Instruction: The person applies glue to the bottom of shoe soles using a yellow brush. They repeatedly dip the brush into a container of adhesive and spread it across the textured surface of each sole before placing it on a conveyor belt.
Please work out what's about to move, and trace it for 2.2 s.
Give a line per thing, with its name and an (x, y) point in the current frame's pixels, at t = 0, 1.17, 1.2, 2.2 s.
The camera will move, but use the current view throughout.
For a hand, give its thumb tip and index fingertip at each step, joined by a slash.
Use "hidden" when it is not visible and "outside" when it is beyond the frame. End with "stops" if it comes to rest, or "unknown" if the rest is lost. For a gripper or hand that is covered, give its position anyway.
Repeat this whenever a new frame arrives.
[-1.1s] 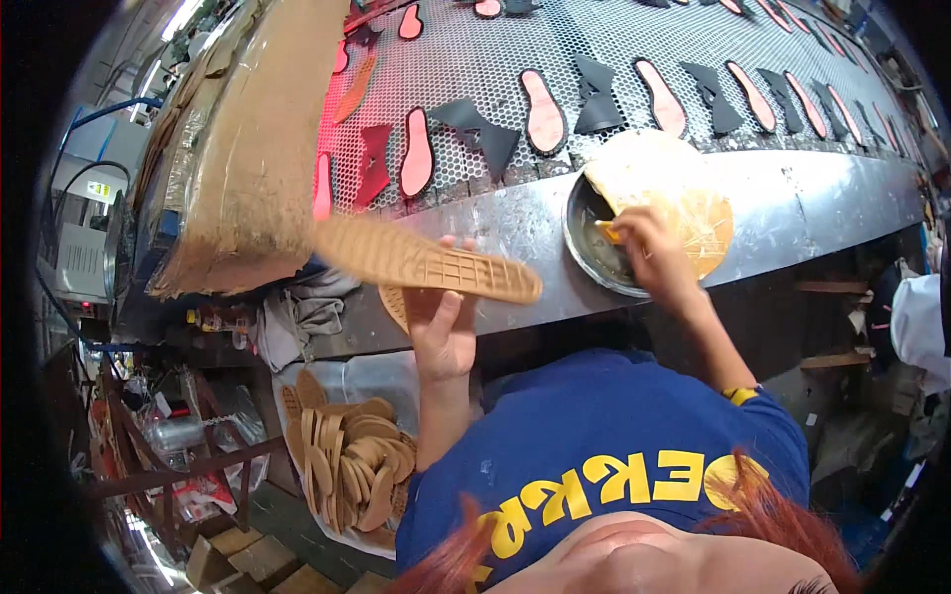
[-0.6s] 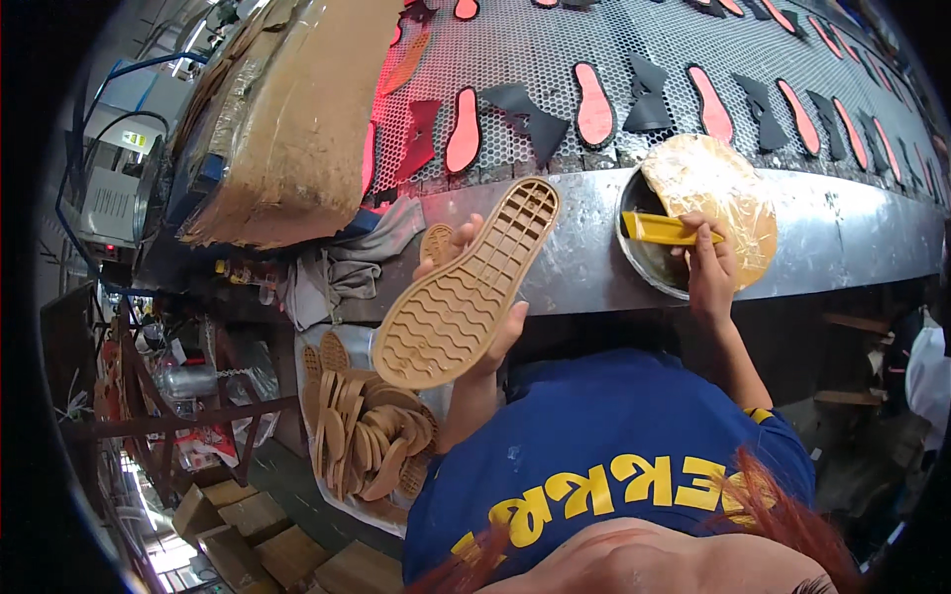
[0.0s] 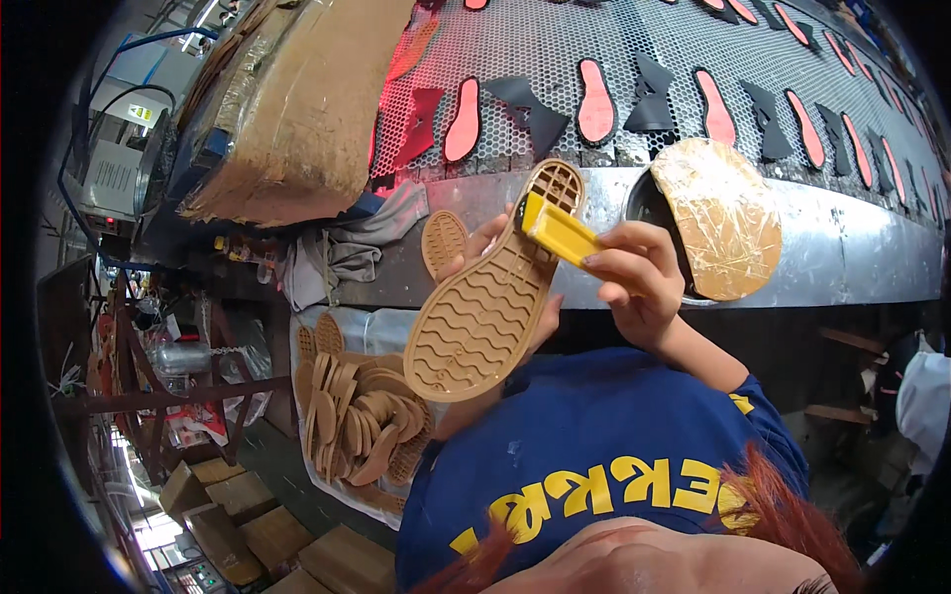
tan rubber shoe sole: (496, 285) (526, 279) (529, 276) (519, 272)
yellow glue brush: (565, 235) (482, 307) (480, 304) (542, 301)
left hand: (561, 302)/(543, 228) (560, 330)/(557, 244) (568, 333)/(559, 246) (450, 245)/(542, 220)
right hand: (588, 301)/(592, 256) (539, 373)/(528, 325) (541, 369)/(531, 323) (590, 262)/(573, 248)

